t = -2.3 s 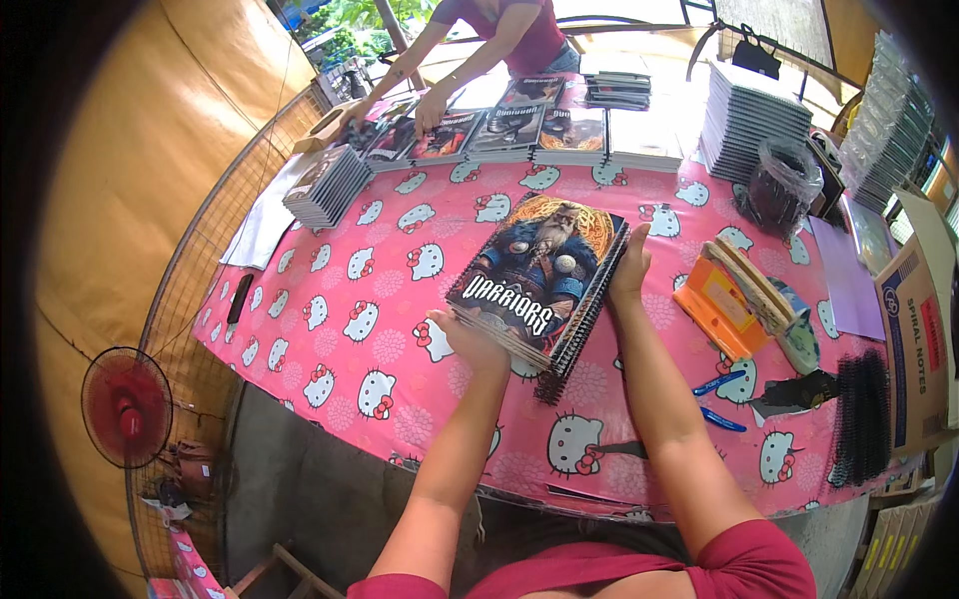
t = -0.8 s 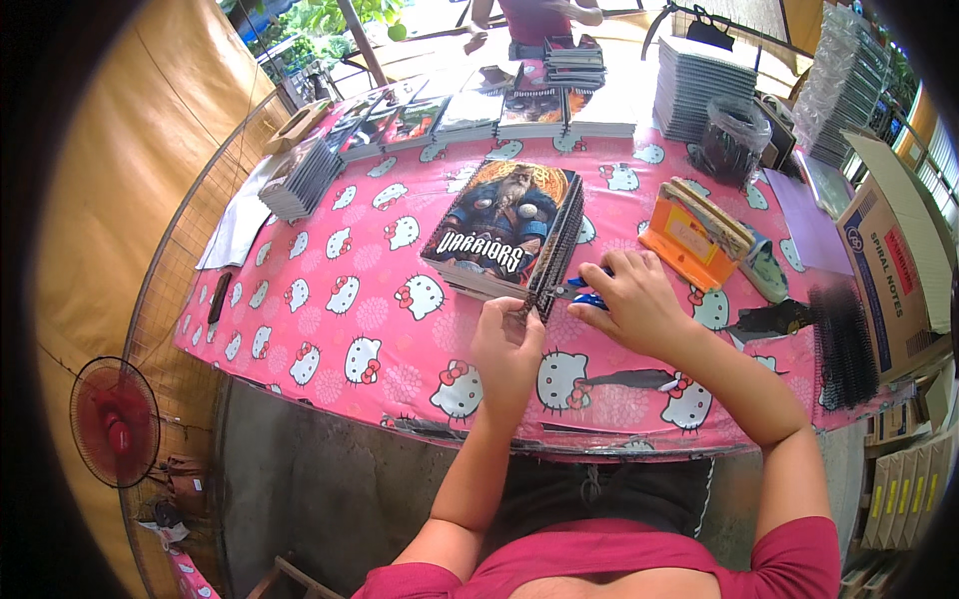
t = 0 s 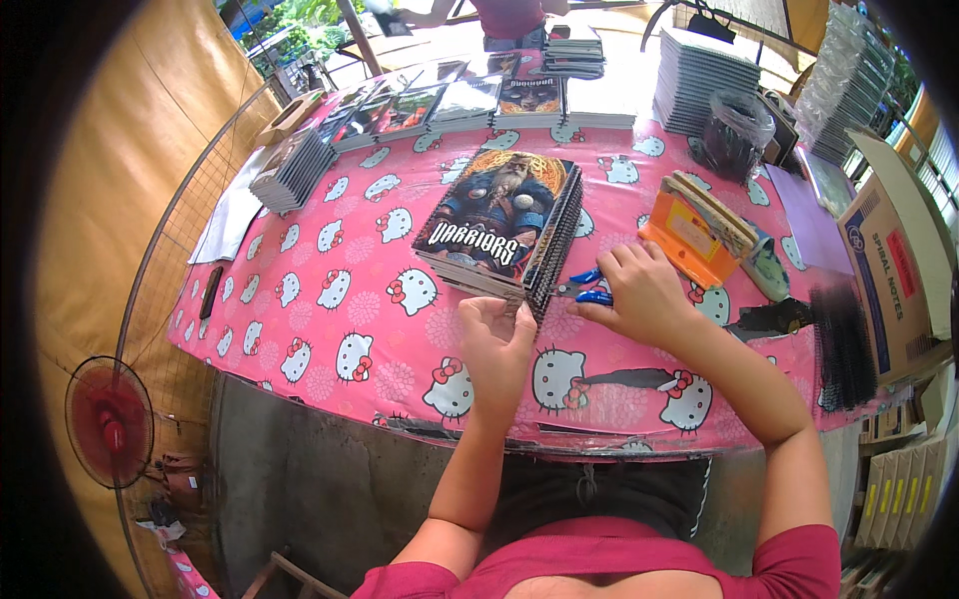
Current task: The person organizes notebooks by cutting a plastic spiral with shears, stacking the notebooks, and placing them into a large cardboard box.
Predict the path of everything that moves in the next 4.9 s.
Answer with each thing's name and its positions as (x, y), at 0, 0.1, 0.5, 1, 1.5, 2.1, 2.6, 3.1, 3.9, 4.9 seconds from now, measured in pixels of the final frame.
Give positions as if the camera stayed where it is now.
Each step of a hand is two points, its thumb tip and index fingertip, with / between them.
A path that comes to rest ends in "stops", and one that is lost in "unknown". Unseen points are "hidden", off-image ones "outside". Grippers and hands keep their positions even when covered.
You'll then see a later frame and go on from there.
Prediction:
blue-handled shears: (584, 288) (581, 286) (575, 296) (574, 295) (575, 299) (578, 306) (574, 308) (575, 312) (576, 305) (569, 309)
left hand: (525, 306)/(501, 305) (531, 307)/(504, 305) (527, 307)/(507, 310) (531, 309)/(509, 308) (533, 310)/(513, 307) (534, 317)/(512, 310) (538, 320)/(512, 310) (532, 321)/(513, 311) (546, 323)/(519, 309) (538, 325)/(516, 314)
right hand: (575, 309)/(610, 274) (571, 305)/(602, 265) (572, 315)/(607, 294) (565, 315)/(598, 288) (568, 320)/(599, 293) (576, 325)/(606, 303) (574, 326)/(604, 306) (572, 334)/(601, 309) (576, 322)/(600, 292) (571, 327)/(595, 296)

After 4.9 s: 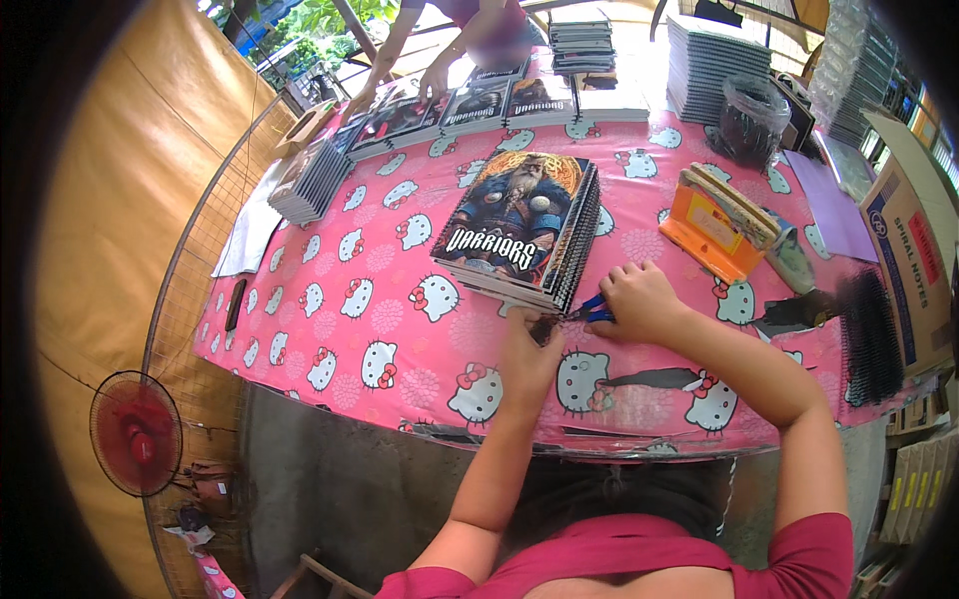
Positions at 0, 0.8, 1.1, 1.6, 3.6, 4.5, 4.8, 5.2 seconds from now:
blue-handled shears: (590, 310) (675, 304) (675, 304) (675, 304) (590, 293) (597, 295) (605, 309) (597, 299)
bunch of black spiral offcuts: (542, 326) (571, 363) (591, 351) (624, 332) hidden hidden hidden hidden
left hand: (560, 327)/(538, 317) (591, 366)/(567, 329) (556, 381)/(547, 356) (602, 402)/(600, 357) (578, 241)/(586, 197) (572, 253)/(584, 208) (572, 269)/(590, 202) (569, 271)/(590, 201)
right hand: (594, 327)/(617, 294) (587, 409)/(566, 331) (581, 392)/(561, 356) (607, 338)/(622, 336) (594, 312)/(591, 277) (595, 316)/(596, 280) (590, 309)/(597, 310) (595, 309)/(601, 296)

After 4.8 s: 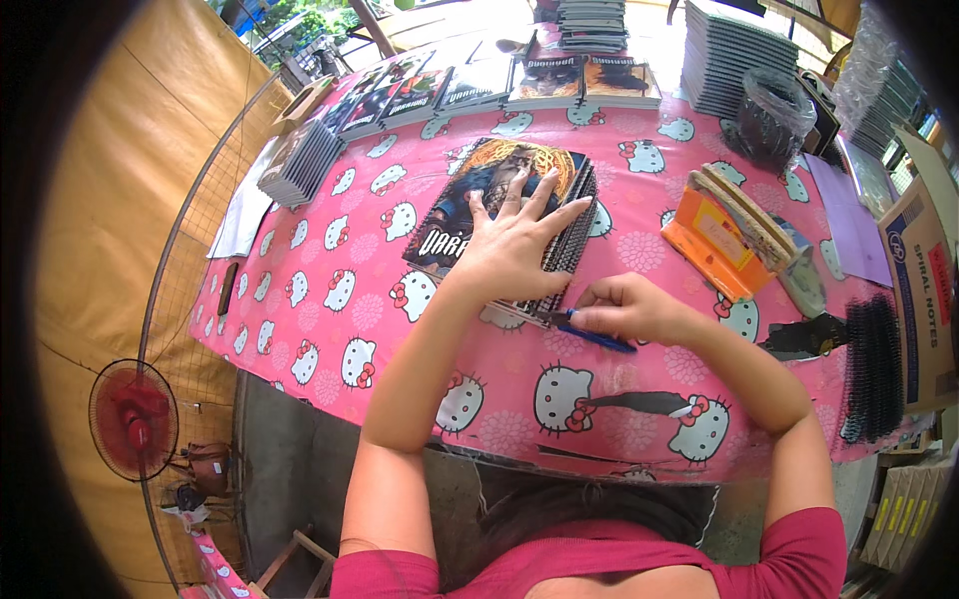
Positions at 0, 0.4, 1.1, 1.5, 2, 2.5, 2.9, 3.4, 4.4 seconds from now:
left hand: (560, 276)/(585, 202) (556, 279)/(585, 202) (546, 290)/(587, 204) unknown
right hand: (575, 325)/(585, 322) (580, 325)/(590, 308) (582, 331)/(588, 287) (576, 309)/(591, 322) (584, 326)/(594, 303) (595, 329)/(597, 291) (590, 334)/(595, 301) (599, 340)/(599, 300) (594, 332)/(596, 299)

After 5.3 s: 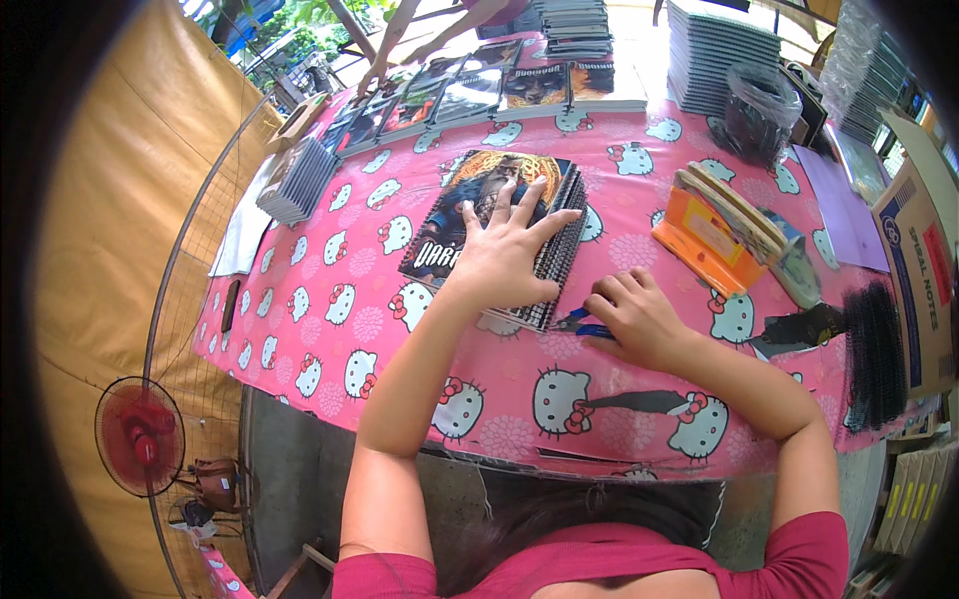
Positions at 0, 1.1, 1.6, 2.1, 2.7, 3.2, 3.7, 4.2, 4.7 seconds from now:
stack of Warriors spiral notebooks: (496, 234) (496, 234) (496, 234) (496, 234) (507, 234) (499, 233) (411, 215) (380, 168) (370, 156)
blue-handled shears: (583, 322) (578, 327) (583, 330) (590, 338) (611, 314) stops
left hand: (541, 289)/(573, 212) (541, 289)/(572, 211) (543, 286)/(573, 211) (551, 279)/(575, 208) (420, 273)/(452, 253) (405, 280)/(452, 263) (388, 227)/(410, 216) (378, 182)/(378, 183) (364, 168)/(354, 177)
right hand: (591, 339)/(593, 307) (584, 338)/(595, 317) (590, 345)/(596, 310) (575, 332)/(603, 323) (619, 162)/(591, 184) (648, 206)/(609, 231) (460, 177)/(447, 201) (416, 151)/(407, 165) (403, 160)/(424, 155)

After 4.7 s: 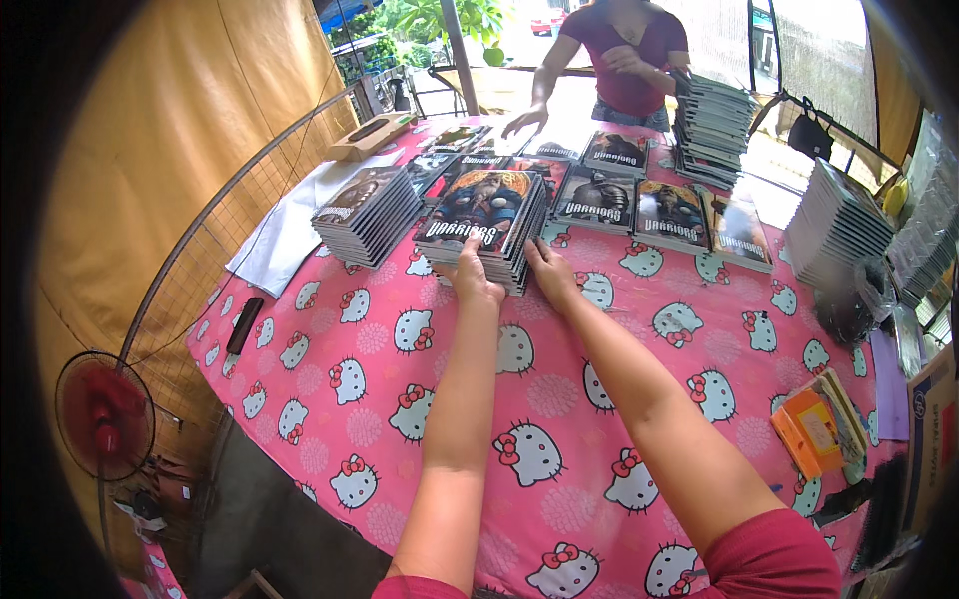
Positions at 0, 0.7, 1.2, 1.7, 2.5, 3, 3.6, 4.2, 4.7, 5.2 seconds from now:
stack of Warriors spiral notebooks: (482, 220) (467, 223) (512, 221) stops
blue-handled shears: (759, 514) (759, 514) (759, 514) (773, 550) (829, 561) stops
orange holder with wooden boards: (817, 427) (817, 427) (817, 427) (817, 427) (811, 440) (761, 542) stops
left hand: (474, 234)/(453, 236) (390, 246)/(422, 241) (423, 243)/(430, 233) (603, 363)/(589, 321) (640, 448)/(643, 404) (635, 441)/(637, 402) (918, 304)/(898, 276) unknown
right hand: (525, 243)/(540, 239) (498, 269)/(523, 253) (535, 342)/(545, 309) (757, 575)/(767, 567) (819, 466)/(844, 438) (854, 552)/(893, 482) unknown

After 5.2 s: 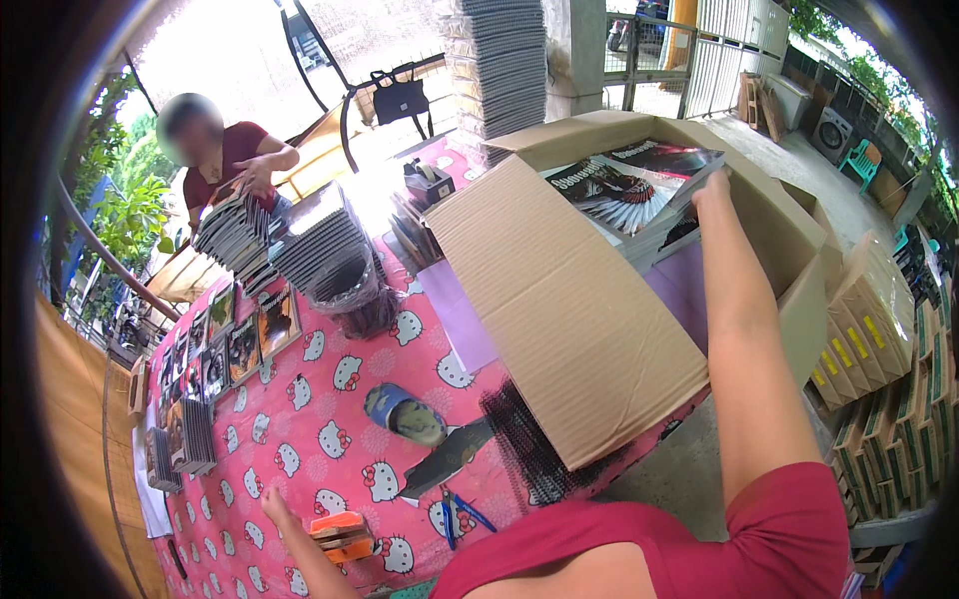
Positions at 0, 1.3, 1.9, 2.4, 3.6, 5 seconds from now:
stack of red-and-black notebooks: (664, 163) (683, 178) (691, 181) (686, 179) (692, 178) (306, 418)
left hand: (272, 481)/(271, 482) (641, 256)/(621, 210) (656, 261)/(633, 209) (649, 259)/(626, 208) (660, 260)/(634, 207) (302, 445)/(284, 421)
right hand: (722, 159)/(701, 163) (709, 212)/(711, 211) (726, 192)/(718, 198) (721, 210)/(722, 207) (740, 184)/(731, 183) (338, 422)/(315, 372)

